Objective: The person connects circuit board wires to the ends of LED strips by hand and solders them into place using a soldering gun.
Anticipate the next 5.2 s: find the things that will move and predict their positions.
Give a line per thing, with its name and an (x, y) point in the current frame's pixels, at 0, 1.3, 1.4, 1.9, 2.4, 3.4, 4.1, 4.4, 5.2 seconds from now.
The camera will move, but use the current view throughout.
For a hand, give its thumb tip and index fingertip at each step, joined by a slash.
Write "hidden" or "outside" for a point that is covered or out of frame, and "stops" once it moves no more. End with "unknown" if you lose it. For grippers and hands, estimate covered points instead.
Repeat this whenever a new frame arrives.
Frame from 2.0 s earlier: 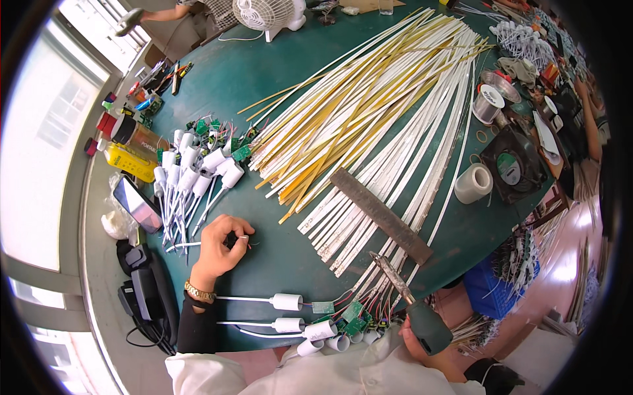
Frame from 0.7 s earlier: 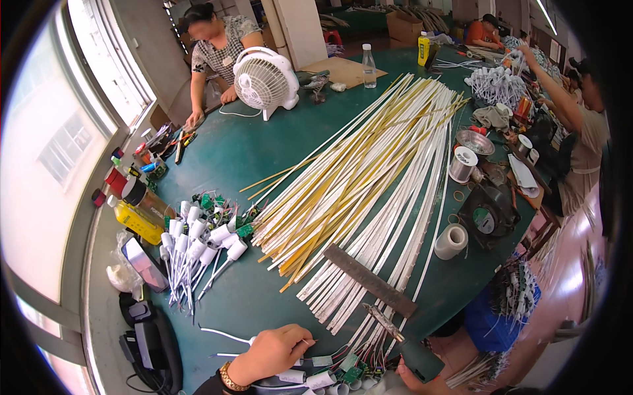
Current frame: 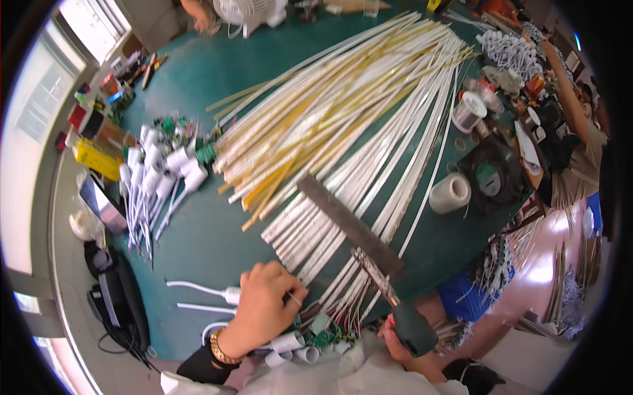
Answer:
green soldering gun: (408, 322) (384, 338) (378, 336) (381, 337) (402, 341) (404, 342) (409, 342) (406, 345) (389, 338)
right hand: (383, 332)/(385, 326) (374, 336)/(369, 329) (377, 325)/(371, 326) (372, 330)/(365, 332) (379, 346)/(381, 333) (379, 356)/(381, 340) (379, 354)/(383, 339) (380, 360)/(382, 348) (371, 344)/(372, 333)

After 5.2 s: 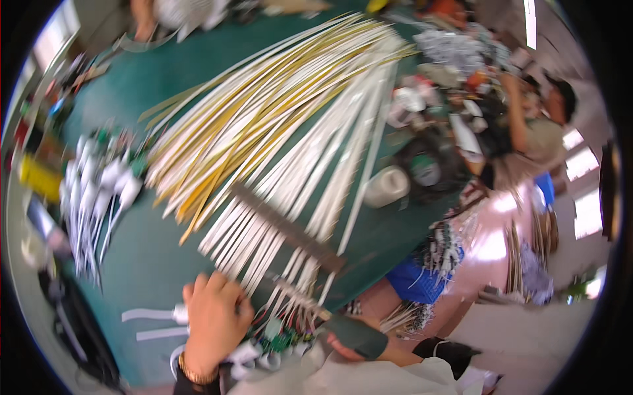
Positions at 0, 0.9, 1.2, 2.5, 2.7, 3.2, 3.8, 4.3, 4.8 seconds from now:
green soldering gun: (348, 333) (286, 242) (280, 243) (291, 250) (307, 252) (373, 322) (366, 335) (365, 337) (379, 325)
right hand: (331, 341)/(329, 330) (266, 268)/(258, 260) (259, 266)/(254, 259) (277, 280)/(268, 268) (289, 284)/(279, 262) (348, 347)/(342, 331) (339, 350)/(339, 345) (338, 358)/(340, 348) (352, 348)/(347, 329)

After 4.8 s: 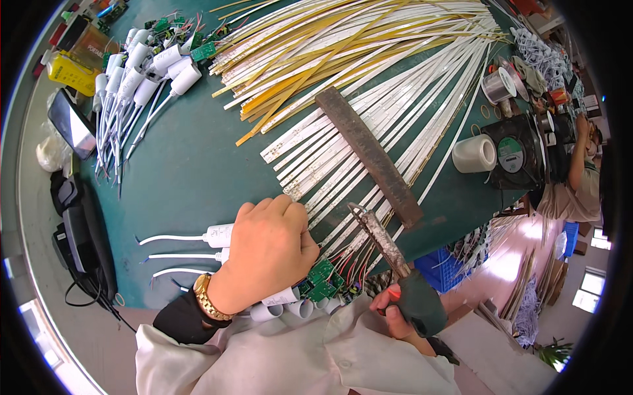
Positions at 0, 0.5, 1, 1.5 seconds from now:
green soldering gun: (417, 295) (423, 285) (423, 286) (454, 224)
right hand: (383, 312)/(384, 290) (393, 304)/(396, 275) (385, 294)/(386, 275) (435, 234)/(430, 216)

